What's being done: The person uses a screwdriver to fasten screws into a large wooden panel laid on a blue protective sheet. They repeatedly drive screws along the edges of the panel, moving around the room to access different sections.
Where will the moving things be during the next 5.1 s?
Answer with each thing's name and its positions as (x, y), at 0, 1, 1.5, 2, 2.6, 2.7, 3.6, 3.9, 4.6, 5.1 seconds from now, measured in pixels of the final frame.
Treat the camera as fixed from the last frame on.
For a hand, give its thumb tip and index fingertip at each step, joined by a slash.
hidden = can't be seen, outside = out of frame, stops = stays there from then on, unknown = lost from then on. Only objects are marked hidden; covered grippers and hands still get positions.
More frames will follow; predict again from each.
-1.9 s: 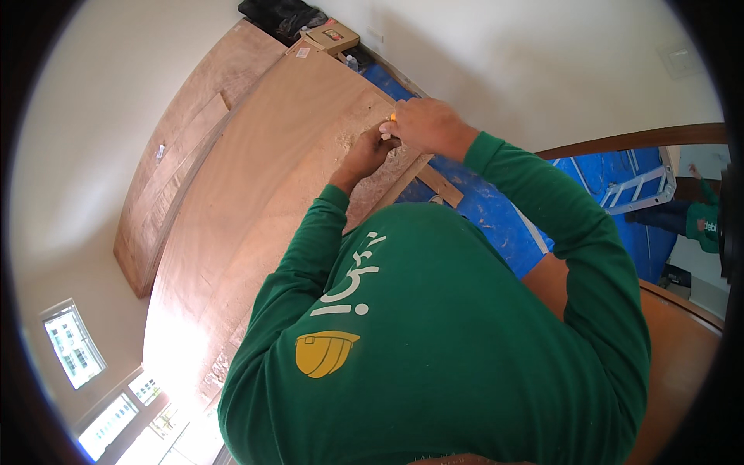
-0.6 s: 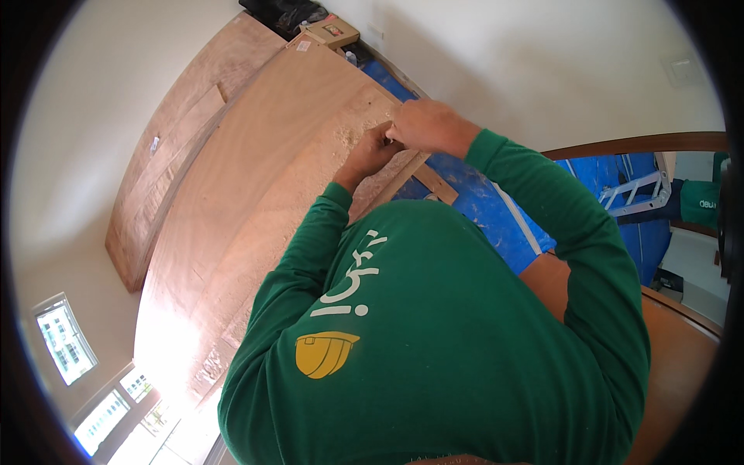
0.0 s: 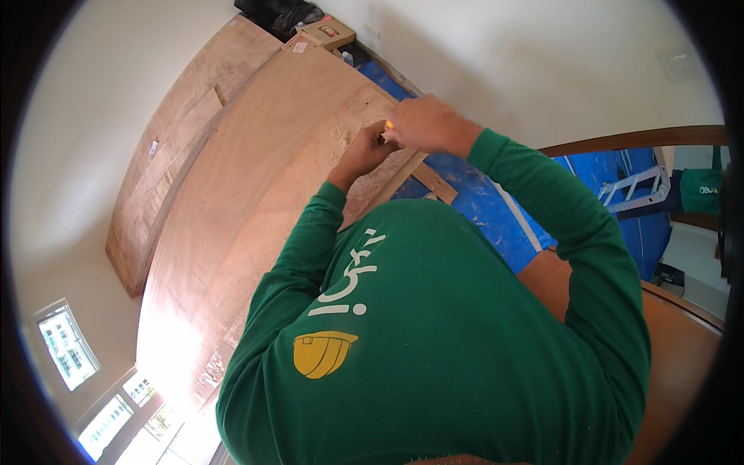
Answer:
yellow and gray screwdriver: (388, 129) (388, 125) (398, 133) (387, 140) (393, 141) (395, 138) (401, 131) (406, 129) (414, 135) (413, 133)
right hand: (393, 137)/(397, 122) (395, 134)/(404, 120) (409, 130)/(403, 118) (395, 140)/(391, 129) (403, 141)/(397, 129) (403, 136)/(394, 124) (417, 127)/(406, 114) (423, 127)/(420, 113) (429, 133)/(426, 127) (427, 133)/(425, 127)

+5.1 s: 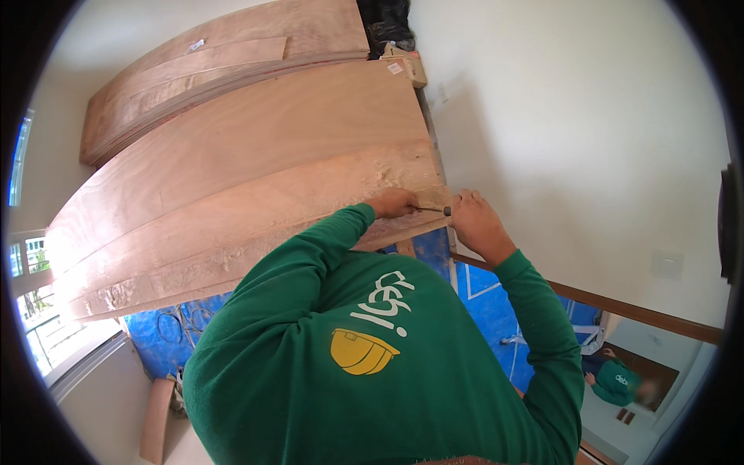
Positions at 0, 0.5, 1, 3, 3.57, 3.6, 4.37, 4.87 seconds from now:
yellow and gray screwdriver: (446, 210) (439, 205) (437, 202) (470, 189) (453, 154) (452, 153) stops
left hand: (414, 213)/(418, 209) (424, 214)/(426, 208) (419, 213)/(423, 207) (416, 214)/(406, 213) (411, 184)/(412, 189) (412, 183)/(414, 189) (425, 163)/(421, 155) (423, 160)/(421, 157)
right hand: (458, 218)/(459, 212) (443, 203)/(459, 196) (446, 207)/(448, 191) (482, 189)/(487, 183) (464, 150)/(470, 144) (463, 149)/(469, 143) (450, 140)/(461, 151) (451, 148)/(457, 155)

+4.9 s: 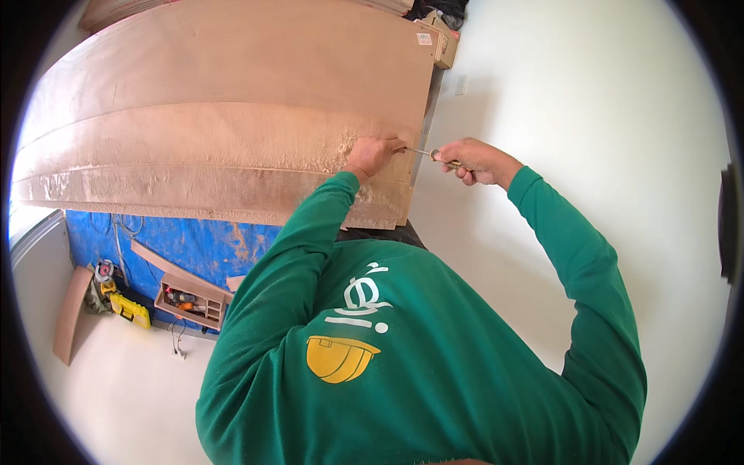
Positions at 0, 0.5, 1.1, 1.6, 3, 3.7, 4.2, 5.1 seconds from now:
right hand: (440, 155)/(441, 165) (436, 149)/(441, 158) (445, 150)/(442, 157) (435, 148)/(434, 148) (451, 160)/(456, 158) (455, 160)/(450, 152) (453, 158)/(459, 158) (473, 158)/(467, 140)

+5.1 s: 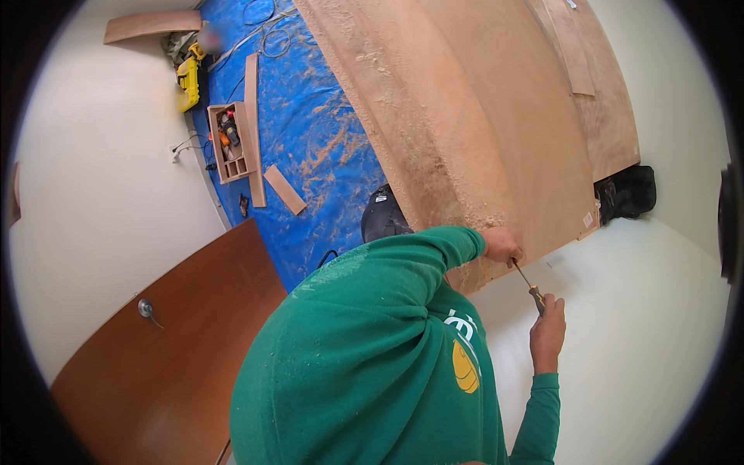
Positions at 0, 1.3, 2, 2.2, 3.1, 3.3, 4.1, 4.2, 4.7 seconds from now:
right hand: (537, 316)/(547, 303) (538, 309)/(542, 296) (542, 311)/(537, 295) (546, 293)/(551, 284) (538, 301)/(542, 310) (534, 307)/(542, 302) (532, 310)/(538, 300) (528, 312)/(534, 299) (537, 297)/(539, 309)

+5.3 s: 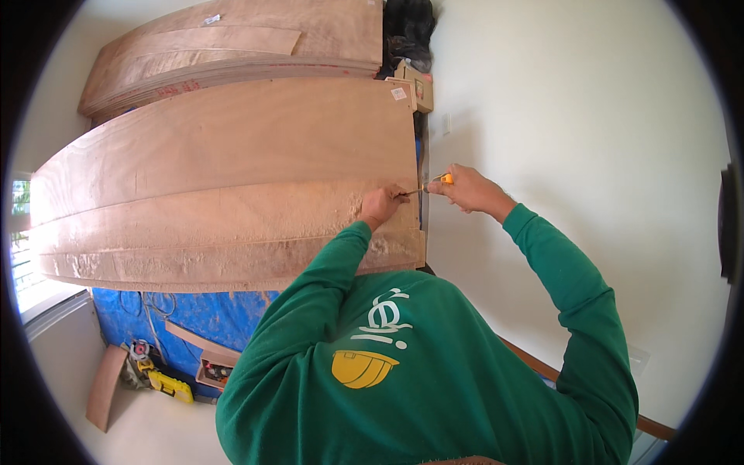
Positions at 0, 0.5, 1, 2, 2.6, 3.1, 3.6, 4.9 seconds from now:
yellow and gray screwdriver: (430, 186) (422, 190) (438, 188) (444, 195) (445, 200) (443, 199) (441, 187) (452, 168)
left hand: (406, 198)/(406, 196) (410, 200)/(402, 195) (402, 203)/(400, 193) (404, 201)/(402, 196) (405, 203)/(403, 195) (403, 202)/(402, 197) (401, 196)/(404, 192) (429, 188)/(425, 175)
right hand: (436, 191)/(453, 184) (439, 196)/(433, 181) (450, 186)/(466, 192) (462, 185)/(470, 206) (462, 192)/(470, 214) (460, 192)/(468, 213) (453, 168)/(466, 195) (445, 148)/(444, 159)

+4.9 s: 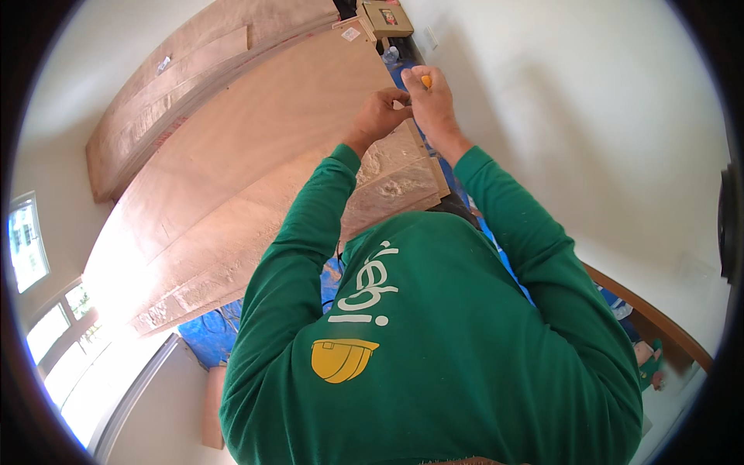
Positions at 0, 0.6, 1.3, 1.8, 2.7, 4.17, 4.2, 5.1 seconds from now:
yellow and gray screwdriver: (423, 85) (414, 104) (430, 104) (416, 87) (420, 98) (418, 107) (418, 108) (443, 79)
left hand: (416, 114)/(409, 102) (414, 111)/(407, 98) (419, 117)/(419, 104) (427, 107)/(417, 93) (412, 112)/(409, 102) (394, 131)/(391, 112) (388, 136)/(386, 116) (398, 137)/(389, 137)
right hand: (403, 69)/(412, 79) (426, 56)/(410, 85) (439, 63)/(430, 91) (425, 57)/(418, 97) (423, 61)/(431, 77) (418, 103)/(422, 92) (417, 104)/(419, 92) (471, 93)/(467, 75)

